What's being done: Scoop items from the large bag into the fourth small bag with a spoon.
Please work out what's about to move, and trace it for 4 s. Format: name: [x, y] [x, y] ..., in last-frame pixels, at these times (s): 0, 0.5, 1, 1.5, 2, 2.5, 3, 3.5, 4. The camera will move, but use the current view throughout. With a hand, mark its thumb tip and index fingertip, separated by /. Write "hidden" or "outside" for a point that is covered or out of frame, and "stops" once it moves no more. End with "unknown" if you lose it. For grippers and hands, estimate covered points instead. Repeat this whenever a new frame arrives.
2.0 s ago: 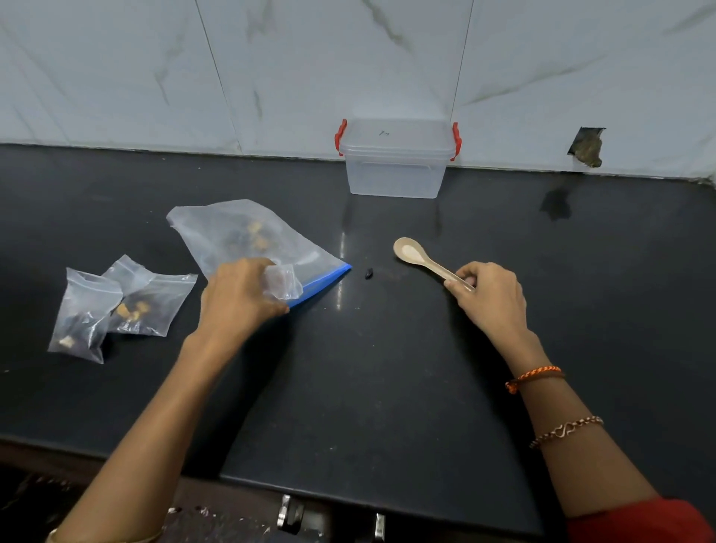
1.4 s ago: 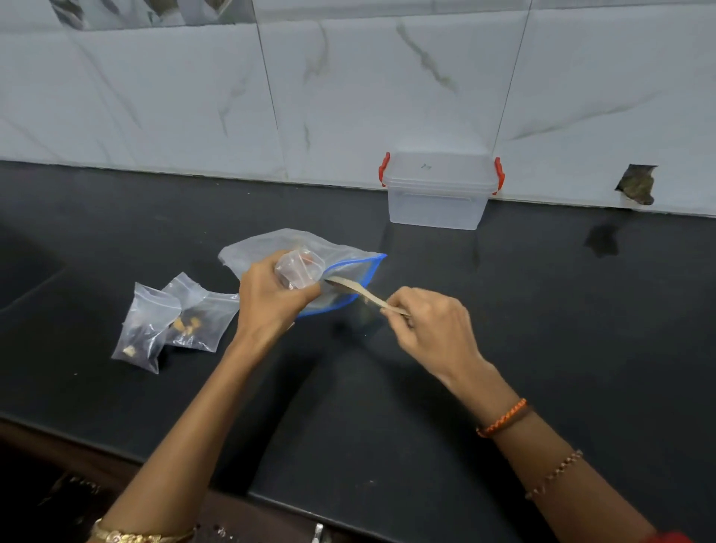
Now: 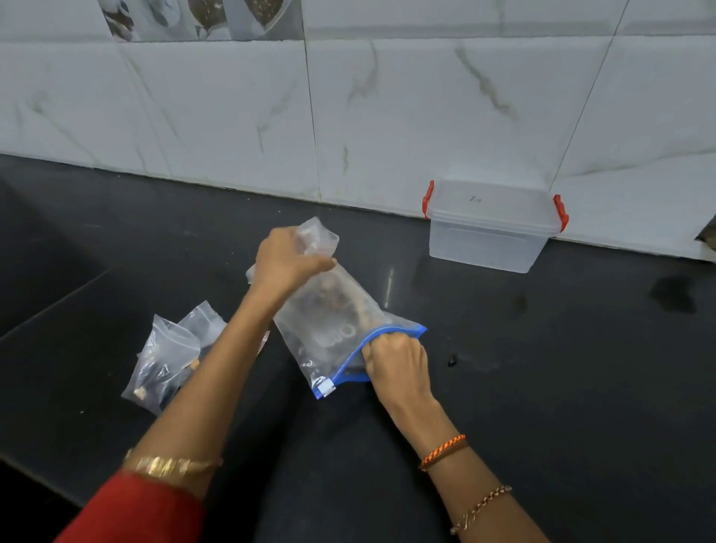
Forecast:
wooden spoon: [358, 308] [362, 298] [372, 287] [371, 310] [361, 322] [339, 334] [402, 340] [430, 348] [438, 353]
small clear zip bag: [317, 240] [334, 250] [332, 227] [305, 248] [294, 296] [284, 285] [295, 290] [363, 349] [346, 353]
large bag with blue zipper: [332, 319] [335, 322] [337, 311] [345, 311] [344, 314] [346, 312] [350, 313] [338, 302] [338, 302]
left hand: [340, 263]/[321, 254] [333, 262]/[323, 254] [344, 240]/[328, 237] [298, 251]/[291, 242] [322, 297]/[308, 293] [310, 290]/[305, 282] [322, 289]/[309, 277] [368, 348]/[361, 324] [360, 347]/[350, 333]
right hand: [378, 385]/[378, 356] [369, 384]/[380, 359] [378, 384]/[387, 356] [376, 354]/[396, 350] [371, 327]/[381, 348] [357, 345]/[348, 352] [430, 333]/[422, 336] [466, 333]/[448, 337] [486, 330]/[467, 337]

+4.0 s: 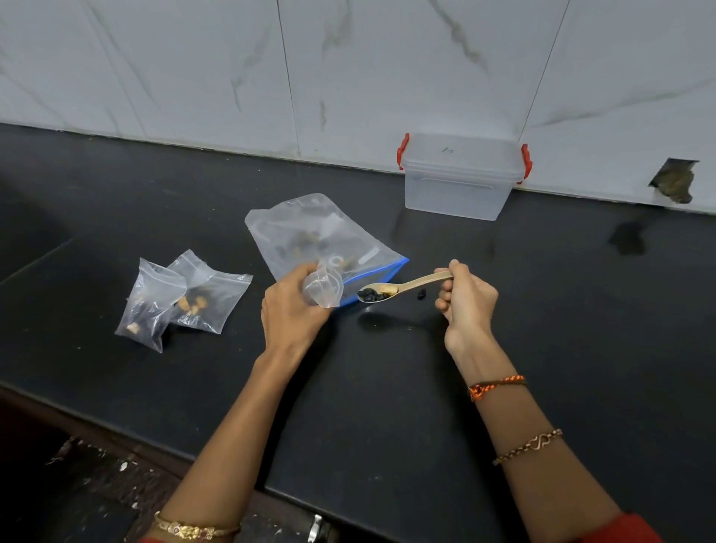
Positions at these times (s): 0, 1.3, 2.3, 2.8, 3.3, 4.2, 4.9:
wooden spoon: [407, 286] [351, 280] [404, 287] [369, 283] [337, 272] [364, 283] [394, 288]
small clear zip bag: [323, 288] [351, 299] [322, 281] [297, 269] [266, 278] [282, 270] [313, 283]
left hand: [336, 281]/[328, 271] [379, 303]/[368, 274] [328, 284]/[315, 253] [321, 269]/[304, 250] [294, 263]/[279, 274] [308, 270]/[288, 255] [326, 288]/[313, 262]
right hand: [451, 264]/[433, 269] [348, 252]/[345, 265] [442, 273]/[429, 276] [374, 286]/[378, 296] [348, 289]/[353, 302] [380, 283]/[384, 291] [430, 270]/[420, 279]

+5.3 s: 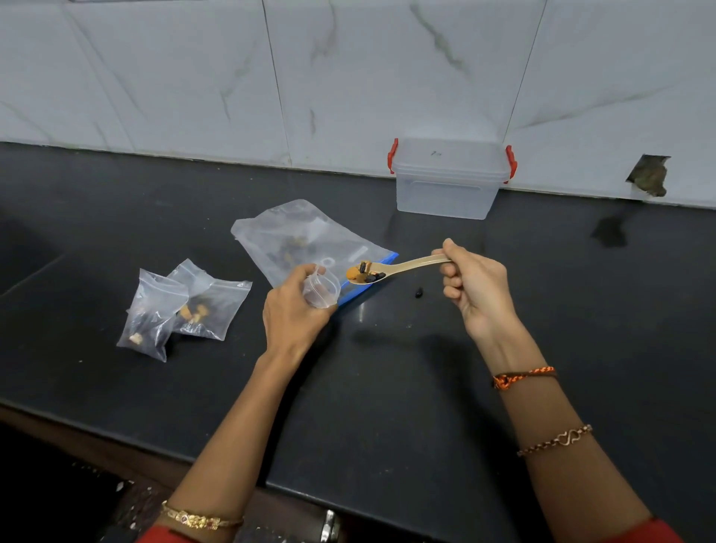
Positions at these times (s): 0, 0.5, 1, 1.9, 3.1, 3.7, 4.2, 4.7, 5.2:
wooden spoon: [399, 266] [360, 269] [324, 277] [409, 270] [334, 256] [315, 272] [338, 256] [326, 272] [360, 270]
small clear zip bag: [321, 290] [335, 296] [328, 289] [342, 283] [262, 265] [262, 252] [259, 252] [280, 238] [259, 247]
large bag with blue zipper: [307, 245] [307, 245] [307, 245] [307, 245] [310, 257] [312, 255] [317, 248] [325, 246] [320, 249]
left hand: [336, 292]/[321, 268] [359, 303]/[344, 272] [356, 290]/[350, 268] [342, 285]/[334, 263] [297, 254]/[277, 243] [285, 242]/[279, 236] [281, 242]/[274, 241] [306, 228]/[300, 220] [285, 238]/[275, 230]
right hand: [444, 242]/[429, 253] [378, 228]/[369, 249] [329, 249]/[331, 250] [453, 258]/[438, 264] [345, 271]/[349, 291] [328, 286]/[322, 284] [355, 273]/[350, 271] [333, 286]/[335, 285] [375, 273]/[374, 280]

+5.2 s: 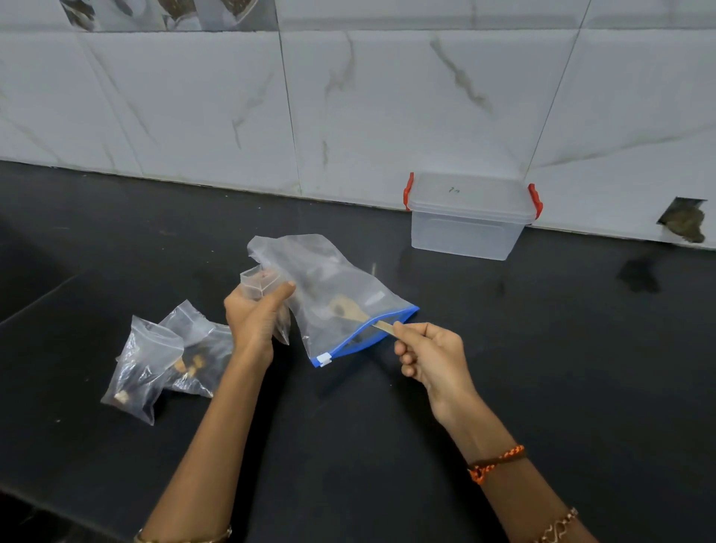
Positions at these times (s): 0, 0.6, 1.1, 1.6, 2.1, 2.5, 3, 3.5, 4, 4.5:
wooden spoon: [375, 322] [356, 300] [328, 308] [353, 306] [405, 327] [444, 307] [399, 334] [378, 355] [435, 309] [391, 323]
small clear zip bag: [265, 293] [282, 302] [277, 289] [259, 290] [273, 299] [329, 335] [371, 354] [369, 359] [324, 324] [315, 326]
large bag with blue zipper: [330, 293] [329, 292] [327, 287] [323, 291] [322, 295] [310, 296] stops
left hand: [293, 283]/[283, 274] [302, 313]/[293, 306] [301, 299]/[301, 279] [286, 294]/[279, 278] [306, 303]/[292, 275] [375, 344]/[354, 314] [403, 368]/[394, 342] [406, 370]/[393, 341] [336, 330]/[321, 301] [319, 321]/[305, 300]
right hand: [392, 327]/[391, 335] [364, 310]/[364, 318] [339, 328]/[342, 333] [365, 313]/[367, 320] [440, 316]/[433, 323] [496, 290]/[487, 297] [418, 281]/[415, 313] [374, 313]/[383, 311] [492, 308]/[476, 314] [429, 321]/[416, 328]

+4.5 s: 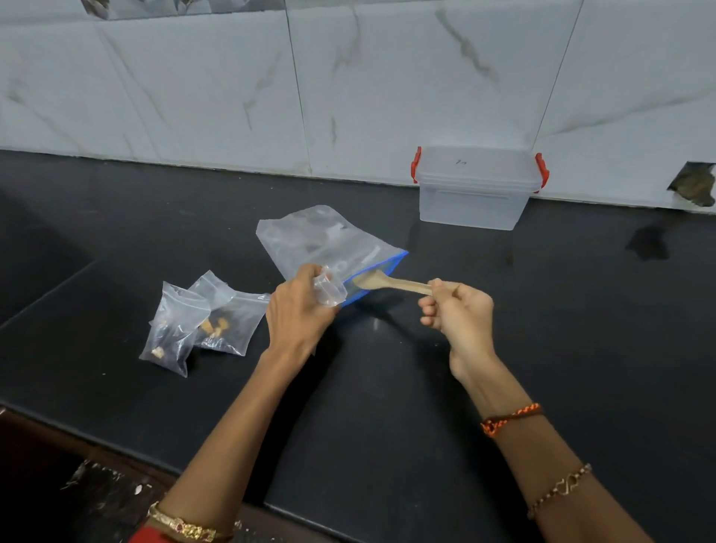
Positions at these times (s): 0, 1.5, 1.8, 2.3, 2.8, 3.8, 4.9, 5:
wooden spoon: [399, 284] [355, 255] [348, 264] [366, 262] [411, 291] [420, 289] [501, 292] [497, 294]
small clear zip bag: [329, 290] [293, 245] [294, 241] [285, 249] [287, 255] [395, 317] [399, 314] [410, 306]
large bag with blue zipper: [324, 247] [343, 253] [351, 252] [347, 252] [346, 258] stops
left hand: [332, 285]/[318, 266] [319, 243]/[305, 241] [322, 240]/[313, 236] [311, 241]/[301, 241] [311, 251]/[297, 244] [426, 326]/[410, 293] [438, 316]/[413, 272] [449, 309]/[422, 264]
right hand: [436, 282]/[423, 288] [370, 278]/[363, 272] [362, 282]/[361, 283] [381, 275]/[380, 275] [435, 289]/[437, 289] [429, 262]/[424, 272] [526, 297]/[522, 298] [520, 297]/[515, 298]

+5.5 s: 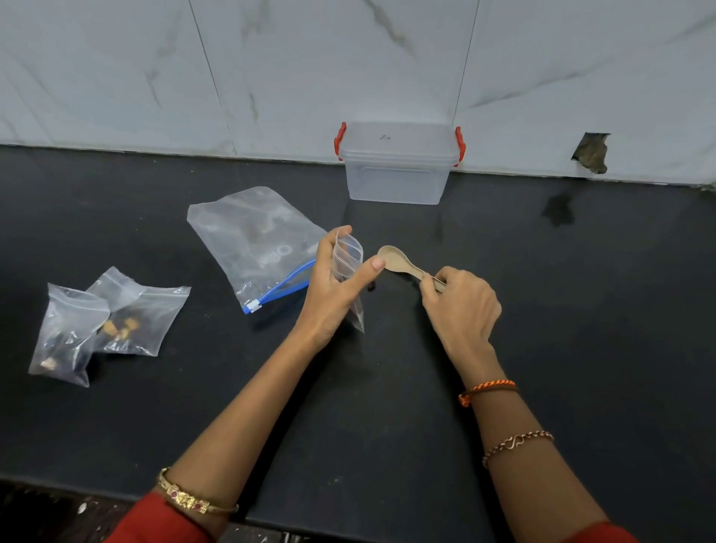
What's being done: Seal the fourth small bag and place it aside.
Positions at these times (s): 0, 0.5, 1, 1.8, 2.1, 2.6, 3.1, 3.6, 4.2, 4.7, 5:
small clear zip bag: [349, 273] [352, 286] [378, 297] [376, 302] [383, 310] [383, 323] [376, 320] [378, 318] [386, 326] [381, 323] [343, 322]
left hand: [384, 256]/[358, 223] [330, 241]/[360, 239] [351, 262]/[364, 266] [358, 264]/[363, 269] [368, 272]/[373, 282] [379, 285]/[385, 282] [373, 283]/[379, 280] [369, 282]/[373, 279] [372, 286]/[378, 290] [376, 282]/[383, 286] [342, 287]/[345, 290]
right hand: [433, 269]/[439, 279] [360, 266]/[361, 270] [411, 263]/[398, 283] [384, 272]/[384, 270] [394, 280]/[388, 280] [387, 288]/[381, 288] [388, 288]/[382, 291] [404, 285]/[394, 279] [395, 288]/[390, 287] [388, 289]/[393, 286] [353, 281]/[349, 289]

